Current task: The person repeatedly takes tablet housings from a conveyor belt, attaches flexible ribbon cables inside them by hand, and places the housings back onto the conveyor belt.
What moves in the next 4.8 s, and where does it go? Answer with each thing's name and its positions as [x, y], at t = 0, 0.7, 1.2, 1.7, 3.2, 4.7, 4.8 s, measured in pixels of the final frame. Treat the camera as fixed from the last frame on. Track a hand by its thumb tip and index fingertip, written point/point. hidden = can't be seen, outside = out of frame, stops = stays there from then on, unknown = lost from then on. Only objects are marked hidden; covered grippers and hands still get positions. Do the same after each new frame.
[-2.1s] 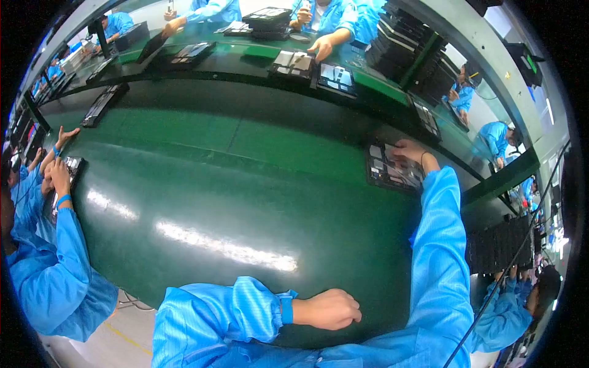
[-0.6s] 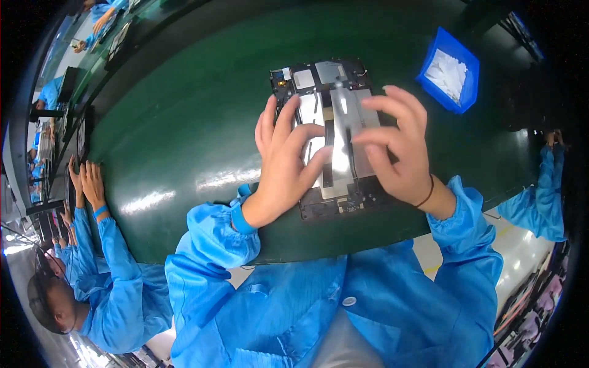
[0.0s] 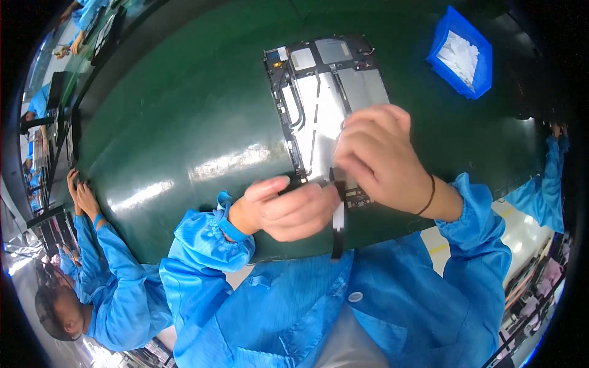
narrow black ribbon cable: [342, 94] [342, 94] [342, 94] [381, 214] [355, 120] stops
left hand: [311, 199]/[326, 195] [324, 129]/[318, 124] [312, 121]/[309, 94] [346, 186]/[364, 184] [350, 126]/[352, 121] [347, 122]/[343, 120] [347, 124]/[340, 117]
right hand: [344, 159]/[344, 155] [363, 194]/[347, 180] [377, 128]/[366, 100] [372, 167]/[372, 158] [380, 181]/[377, 172] [379, 178]/[375, 167] [377, 179]/[372, 166]

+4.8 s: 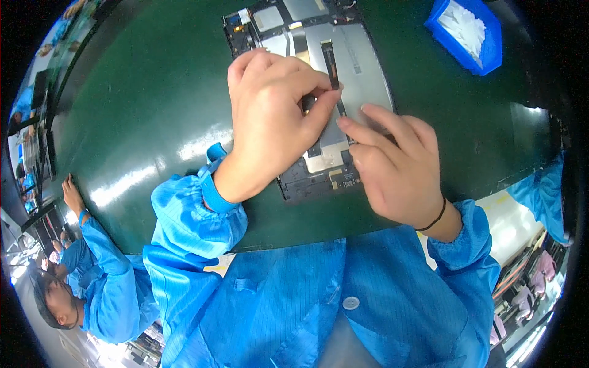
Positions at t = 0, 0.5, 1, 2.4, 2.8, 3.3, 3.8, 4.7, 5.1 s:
black tablet housing with silver plate: [313, 97] [295, 87] [234, 30] hidden hidden hidden hidden hidden hidden
narrow black ribbon cable: [336, 92] [324, 91] [324, 91] hidden hidden hidden hidden hidden hidden
left hand: [330, 95]/[321, 86] [277, 89]/[226, 44] [242, 102]/[200, 69] [332, 153]/[351, 156] [333, 152]/[353, 155] stops
right hand: [366, 161]/[359, 146] [354, 109]/[353, 64] [324, 22]/outside [294, 130]/[276, 135] stops

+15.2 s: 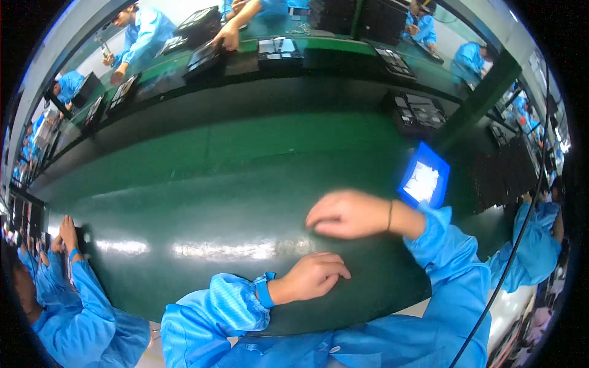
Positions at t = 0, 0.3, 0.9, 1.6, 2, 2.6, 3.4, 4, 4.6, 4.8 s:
black tablet housing with silver plate: [417, 113] [417, 113] [401, 118] [389, 106] [307, 142] [317, 228] stops
left hand: [334, 274]/[347, 274] [341, 274]/[349, 275] [344, 276]/[351, 277] [331, 274]/[341, 275] [316, 226]/[268, 181] [307, 292]/[275, 248] [304, 278]/[310, 282] [316, 237]/[316, 231] [307, 234]/[306, 227] [305, 230]/[304, 216]
right hand: [321, 230]/[313, 226] [371, 95]/[368, 90] [407, 99]/[406, 99] [402, 85]/[390, 80] [344, 120]/[329, 116] [349, 226]/[351, 195] [321, 266]/[320, 258] [435, 166]/[437, 159] [330, 266]/[320, 249] [334, 252]/[327, 234]

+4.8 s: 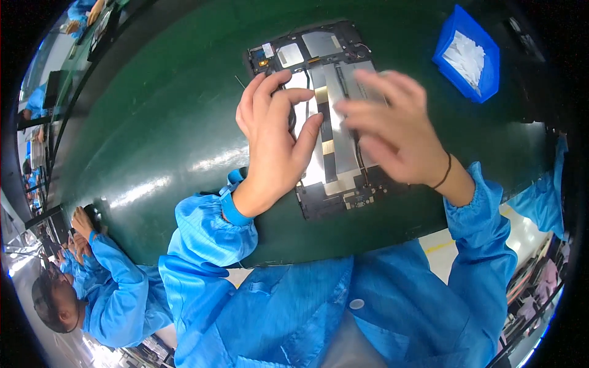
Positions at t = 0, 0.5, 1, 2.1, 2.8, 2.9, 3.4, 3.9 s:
narrow black ribbon cable: [351, 120] [364, 200] [366, 221] [354, 119] [341, 122] [337, 124] [321, 122] [324, 117]
left hand: [315, 119]/[311, 100] [345, 173]/[355, 169] [344, 194]/[358, 195] [351, 125]/[338, 119] [336, 128]/[320, 123] [333, 128]/[317, 124] [317, 128]/[302, 123] [319, 124]/[304, 121]
right hand: [361, 150]/[348, 125] [366, 161]/[363, 153] [358, 160]/[363, 156] [378, 180]/[375, 172] [368, 185]/[364, 177] [364, 184]/[360, 176] [350, 178]/[344, 172] [352, 178]/[347, 169]

